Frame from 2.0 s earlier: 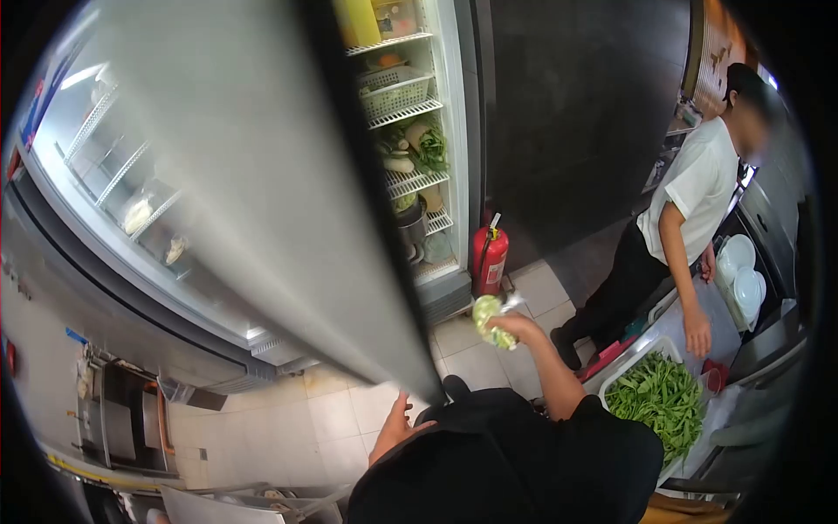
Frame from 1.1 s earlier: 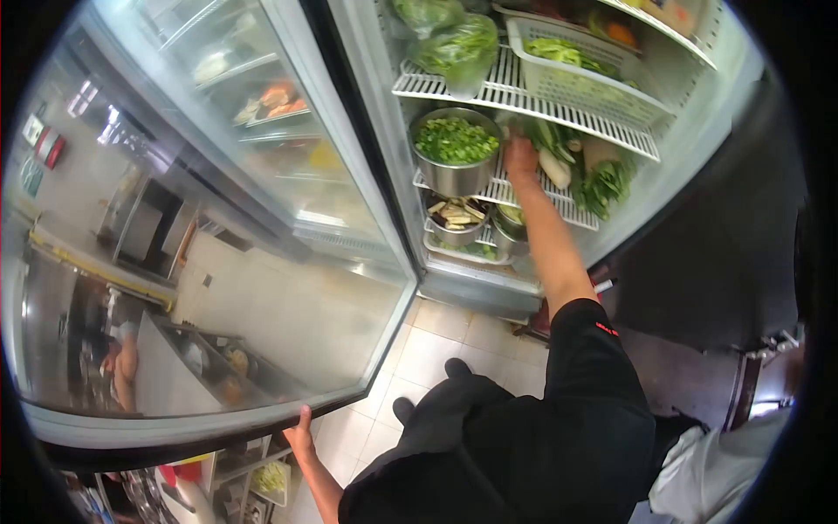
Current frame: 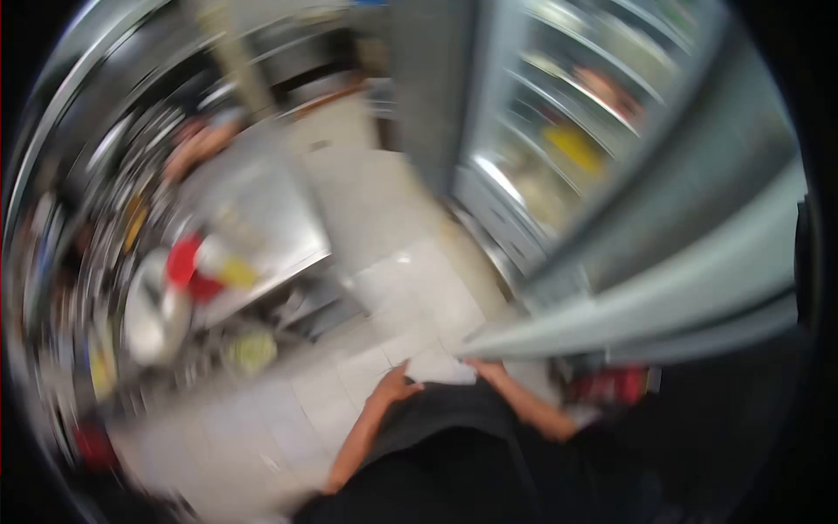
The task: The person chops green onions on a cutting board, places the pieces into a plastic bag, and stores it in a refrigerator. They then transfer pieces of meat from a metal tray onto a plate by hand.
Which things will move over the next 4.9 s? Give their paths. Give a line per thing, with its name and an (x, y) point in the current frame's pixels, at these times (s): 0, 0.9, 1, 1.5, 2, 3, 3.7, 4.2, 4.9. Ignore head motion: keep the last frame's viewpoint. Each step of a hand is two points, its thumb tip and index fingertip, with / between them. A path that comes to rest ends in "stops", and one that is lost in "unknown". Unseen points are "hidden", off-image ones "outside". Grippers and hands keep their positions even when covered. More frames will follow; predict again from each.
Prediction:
glass refrigerator door: (655, 262) hidden hidden hidden hidden hidden (73, 450) stops
small steel cup: hidden (79, 371) (79, 371) (79, 371) (79, 371) (79, 371) (79, 371) (79, 367) (72, 350)
left hand: (423, 384)/(409, 354) (336, 428)/(332, 422) (309, 431)/(307, 431) (252, 473)/(257, 472) (241, 473)/(245, 471) (162, 465)/(164, 466) (104, 411)/(110, 409) (76, 371)/(84, 374) (57, 369)/(62, 363)
right hand: (462, 359)/(470, 354) (401, 370)/(412, 365) (379, 362)/(389, 356) (237, 393)/(240, 390) (218, 390)/(223, 386) (57, 388)/(52, 385) unknown

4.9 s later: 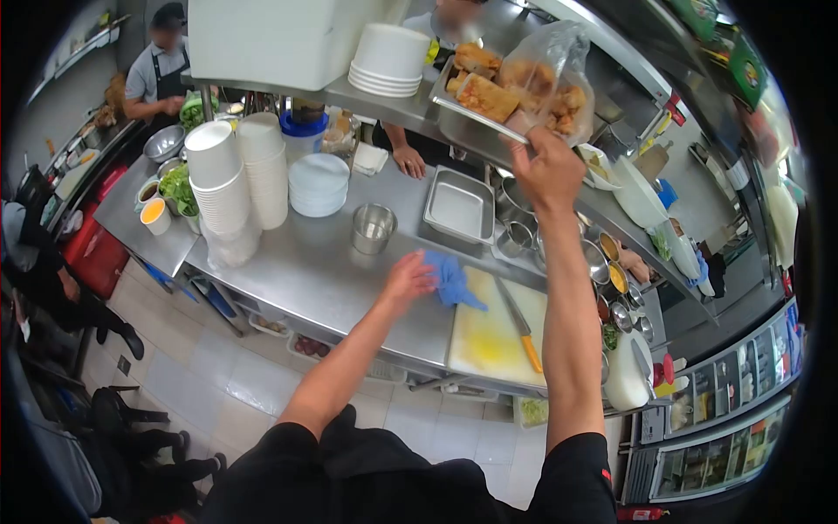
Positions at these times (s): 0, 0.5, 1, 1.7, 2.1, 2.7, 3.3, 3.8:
metal tray of meat: (504, 111) (503, 223) (413, 355) (402, 357) (404, 312) (406, 302) stops
chicken in a clear plastic bag: (547, 89) (584, 195) (484, 356) (436, 347) (425, 306) (430, 290) (467, 297) (547, 325)
left hand: (419, 249)/(422, 250) (473, 206)/(505, 195) (395, 355)/(414, 346) (389, 347)/(404, 342) (350, 400)/(347, 402) (298, 413)/(298, 415) (313, 401)/(308, 400) (329, 408)/(329, 410)
right hand: (504, 133)/(530, 146) (535, 326)/(550, 315) (445, 442)/(457, 441) (402, 401)/(413, 399) (403, 359)/(407, 355) (419, 344)/(432, 325) (523, 248)/(513, 255) (584, 270)/(580, 283)

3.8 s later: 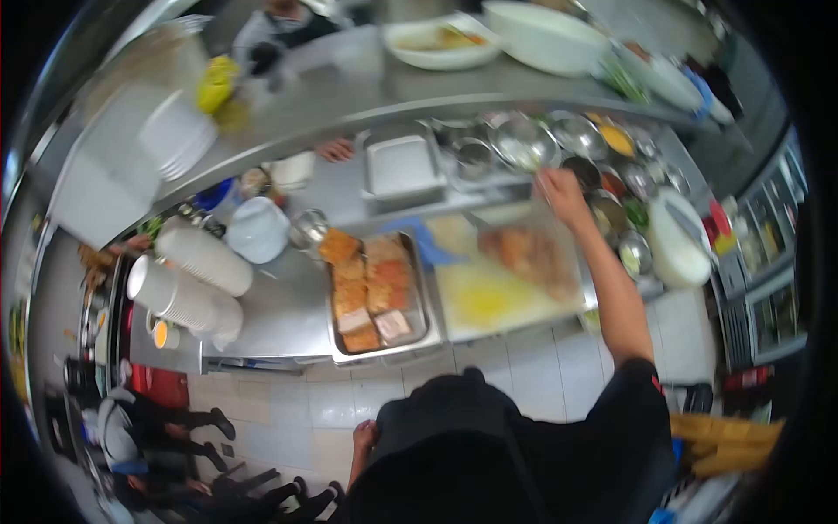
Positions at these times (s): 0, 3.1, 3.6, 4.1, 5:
chicken in a clear plastic bag: (528, 255) (552, 239) stops

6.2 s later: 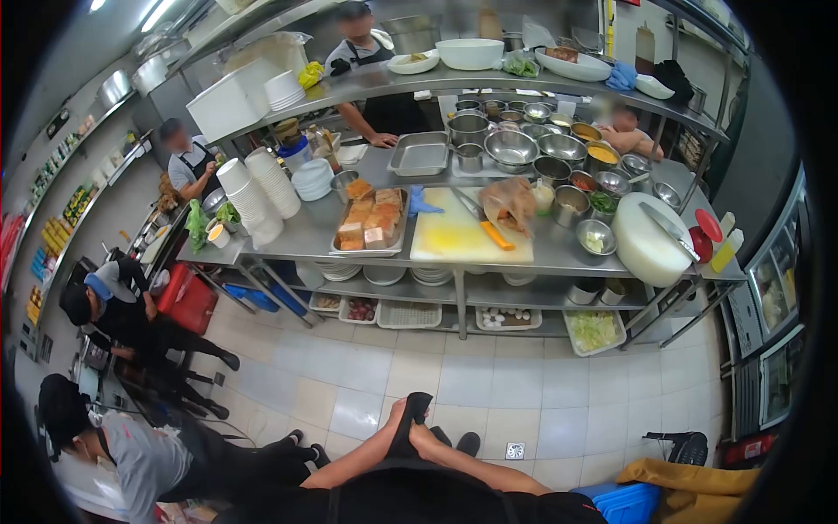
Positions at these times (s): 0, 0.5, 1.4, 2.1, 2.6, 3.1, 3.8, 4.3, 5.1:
left hand: (418, 394)/(424, 398) (403, 394)/(409, 398) (408, 418)/(405, 403) (400, 398)/(398, 381) (113, 333)/(136, 354) (127, 299)/(146, 323) (141, 271)/(156, 293) (357, 448)/(364, 448) (342, 400)/(345, 394)
right hand: (407, 408)/(401, 423) (397, 411)/(403, 425) (399, 436)/(401, 430) (422, 416)/(438, 415) (470, 429)/(483, 432) (447, 397)/(456, 401) (457, 400)/(469, 404) (463, 411)/(472, 416) (442, 398)/(447, 398)

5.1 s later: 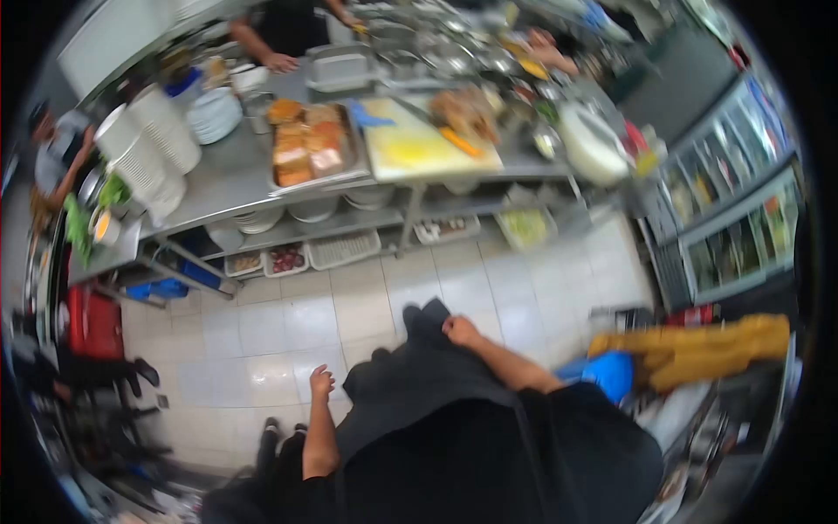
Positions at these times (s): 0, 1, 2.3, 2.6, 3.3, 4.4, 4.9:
large white plate: outside outside outside outside outside (361, 186) (235, 228)
left hand: (328, 369)/(326, 360) (363, 286)/(355, 282) (537, 25)/(525, 20) outside outside/(539, 2) (365, 228)/(343, 222) (244, 261)/(237, 264)
right hand: (444, 323)/(446, 321) outside outside (626, 8)/outside outside (514, 49)/(509, 36) (378, 169)/(378, 161)

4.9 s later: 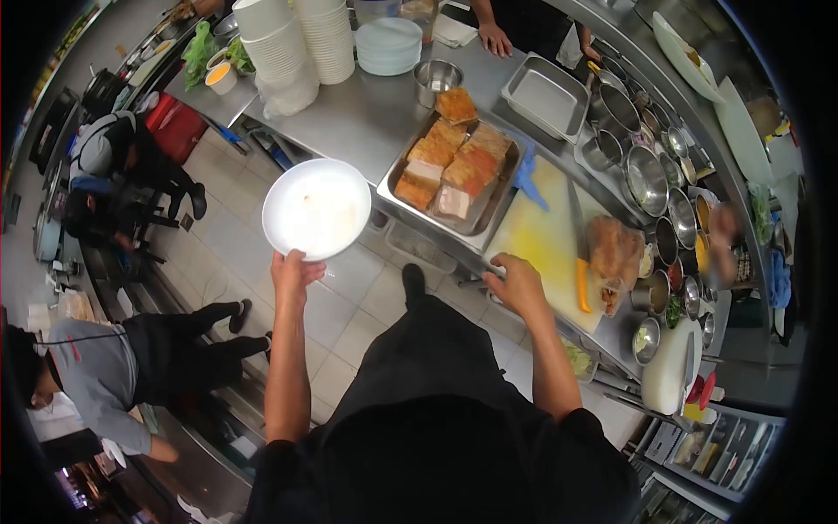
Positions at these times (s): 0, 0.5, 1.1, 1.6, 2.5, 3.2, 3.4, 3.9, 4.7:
large white plate: (317, 210) (361, 133) (369, 131) stops
piece of roast pork belly: (456, 106) (454, 101) (463, 111) (441, 120) (382, 107) stops
piece of roast pork belly: (490, 141) (490, 141) (490, 141) (490, 141) (490, 141) (487, 138) (487, 138) (399, 108) (359, 113)
left hand: (302, 251)/(298, 240) (345, 160)/(338, 155) (305, 122)/(295, 118) (318, 114)/(313, 108) stops
right hand: (487, 273)/(496, 261) (448, 118)/(463, 97) (460, 105)/(477, 102) (428, 121)/(459, 112) (402, 113)/(419, 88) (494, 149)/(498, 128) (492, 150)/(500, 129) (404, 120)/(418, 99) (364, 125)/(369, 104)

